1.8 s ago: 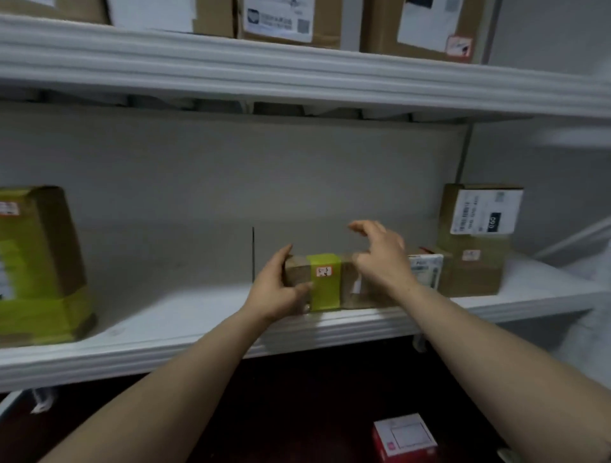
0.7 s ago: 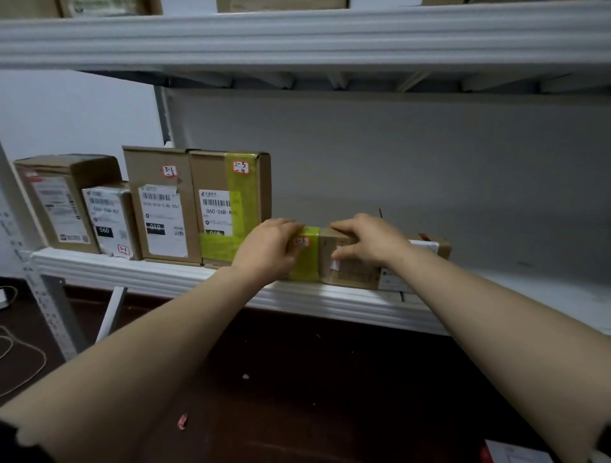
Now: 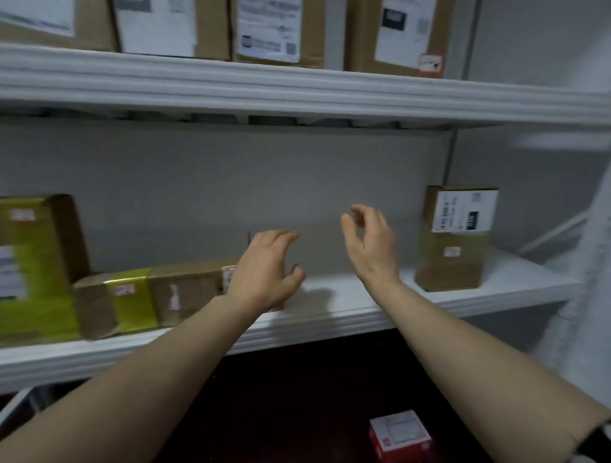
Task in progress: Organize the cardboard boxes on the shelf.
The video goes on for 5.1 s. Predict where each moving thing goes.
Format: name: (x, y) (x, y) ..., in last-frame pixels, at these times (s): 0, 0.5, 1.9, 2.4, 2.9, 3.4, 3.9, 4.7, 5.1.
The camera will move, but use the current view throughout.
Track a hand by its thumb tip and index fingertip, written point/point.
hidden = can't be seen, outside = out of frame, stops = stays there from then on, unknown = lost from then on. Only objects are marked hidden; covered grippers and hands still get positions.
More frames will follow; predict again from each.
tall brown box with sideways 060 label: (456, 239) (456, 239) (330, 247) (326, 246) (317, 248) stops
left hand: (303, 263)/(294, 232) (430, 275)/(405, 253) (266, 271)/(269, 245) (267, 271)/(269, 249) (269, 302)/(278, 284) (225, 311)/(227, 270) (144, 296)/(146, 248) (175, 223)/(173, 222) unknown
right hand: (346, 215)/(350, 207) (487, 276)/(507, 253) (345, 286)/(347, 265) (341, 292)/(346, 267) (382, 286)/(400, 284) (314, 280)/(338, 264) (182, 264)/(193, 240) (205, 216)/(202, 211) (203, 189)/(195, 192)

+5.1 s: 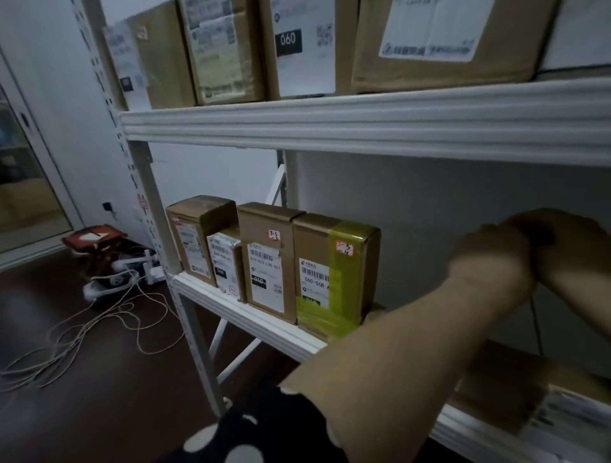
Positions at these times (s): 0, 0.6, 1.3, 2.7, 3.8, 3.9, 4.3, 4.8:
right hand: (519, 232)/(501, 230) (438, 266)/(437, 239) outside unknown

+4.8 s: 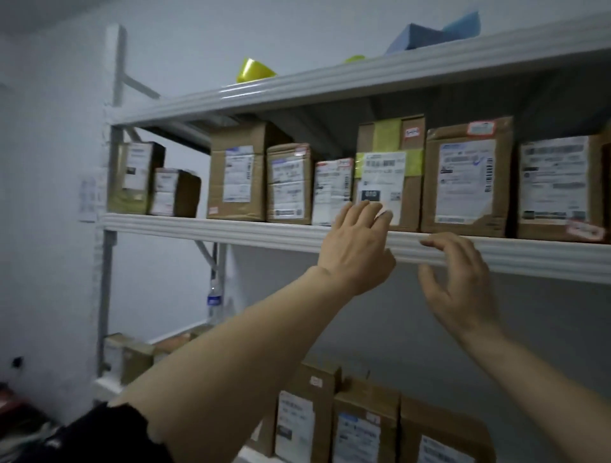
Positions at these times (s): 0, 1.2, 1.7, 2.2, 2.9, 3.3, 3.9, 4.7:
large creased brown box (3-1-3): (241, 174) (241, 174) (244, 176) (228, 175) (206, 175) stops
medium brown box (3-1-4): (289, 183) (289, 183) (289, 183) (289, 183) (289, 183) (285, 185) (262, 181) (234, 184)
left hand: (392, 246)/(390, 204) (162, 215)/(172, 199) (223, 199)/(222, 195) (203, 199)/(195, 189) (188, 193)/(181, 174) (259, 174)/(259, 164) (239, 195)/(232, 183) (250, 173)/(254, 154)
right hand: (423, 261)/(420, 244) (224, 224)/(223, 209) (245, 209)/(258, 188) (223, 204)/(239, 198) (208, 200)/(225, 186) (274, 191)/(286, 166) (261, 195)/(279, 189) (272, 199)/(285, 179)

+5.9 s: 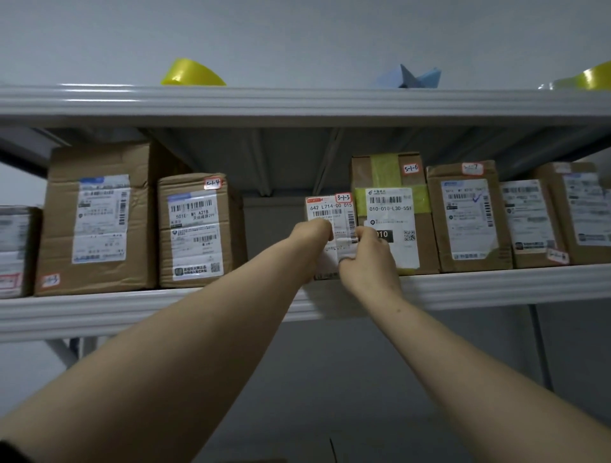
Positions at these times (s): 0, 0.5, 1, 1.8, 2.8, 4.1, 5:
small white-labelled box (3-1-5): (331, 234) (309, 236) (266, 240) stops
box with yellow tape cross (3-1-6): (392, 215) (392, 215) (392, 215) (384, 217) (374, 216) (339, 215) (323, 215)
right hand: (346, 258)/(354, 232) (332, 261)/(330, 262) (257, 258)/(287, 248) (407, 243)/(411, 221) (407, 245)/(421, 211) (366, 245)/(393, 213) (431, 231)/(436, 191)

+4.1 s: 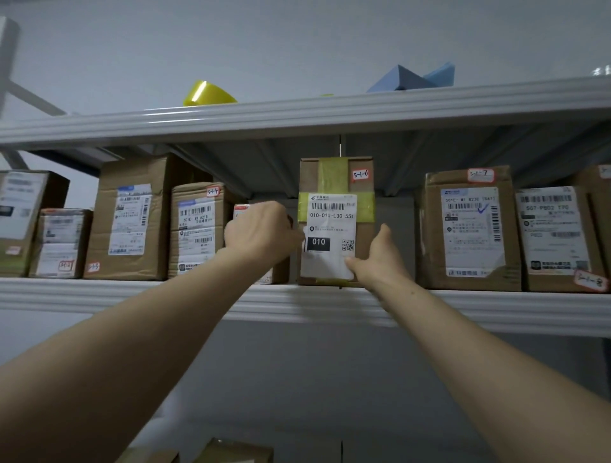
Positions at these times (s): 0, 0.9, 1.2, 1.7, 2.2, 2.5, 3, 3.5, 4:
box with yellow tape cross (3-1-6): (335, 221) (313, 221) stops
brown box with blue check mark (3-1-7): (469, 229) (469, 229) (466, 230) (435, 226) (402, 228) (397, 228) (393, 225) stops
small brown box (3-1-8): (559, 239) (559, 239) (559, 239) (559, 239) (559, 239) (559, 239) (559, 239) (572, 238) (579, 237)
left hand: (298, 228)/(284, 240) (372, 203)/(370, 179) (449, 245)/(431, 242) (412, 249)/(412, 253) (376, 246)/(377, 251) (375, 249)/(375, 245) (485, 236)/(493, 233) (588, 280)/(524, 261) outside/(567, 267)
right hand: (348, 254)/(386, 221) (412, 244)/(422, 200) (505, 264)/(518, 216) (474, 268)/(474, 248) (435, 272)/(438, 254) (431, 275)/(433, 259) (541, 266)/(531, 219) outside/(604, 236) (609, 269)/(602, 233)

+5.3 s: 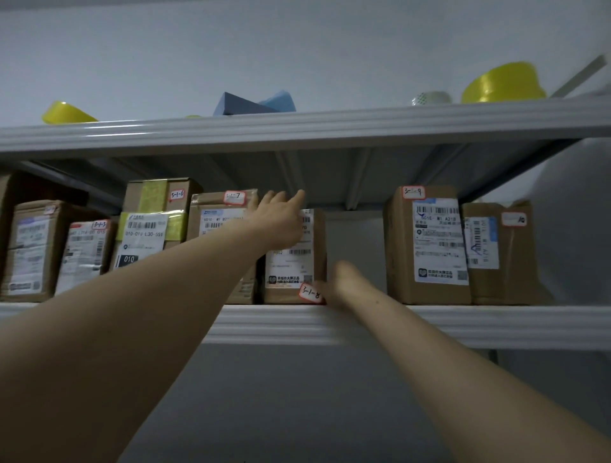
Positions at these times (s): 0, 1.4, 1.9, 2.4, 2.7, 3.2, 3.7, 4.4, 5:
narrow brown box (3-1-9): (430, 245) (373, 245) (358, 245) stops
short brown box (3-1-10): (500, 253) (429, 251) (415, 253) (412, 253) (414, 253) stops
left hand: (296, 222)/(300, 187) (370, 230)/(367, 234) (367, 284)/(345, 206) (351, 289)/(353, 235) (377, 285)/(374, 254) (368, 288)/(306, 236) (360, 291)/(292, 233) (346, 288)/(288, 233) (190, 284)/(144, 255)
right hand: (315, 278)/(321, 274) (429, 275)/(446, 255) (411, 284)/(436, 259) (410, 283)/(431, 259) (416, 282)/(439, 260) (385, 290)/(386, 256) (367, 286)/(391, 262) (377, 284)/(397, 260) (211, 307)/(228, 280)

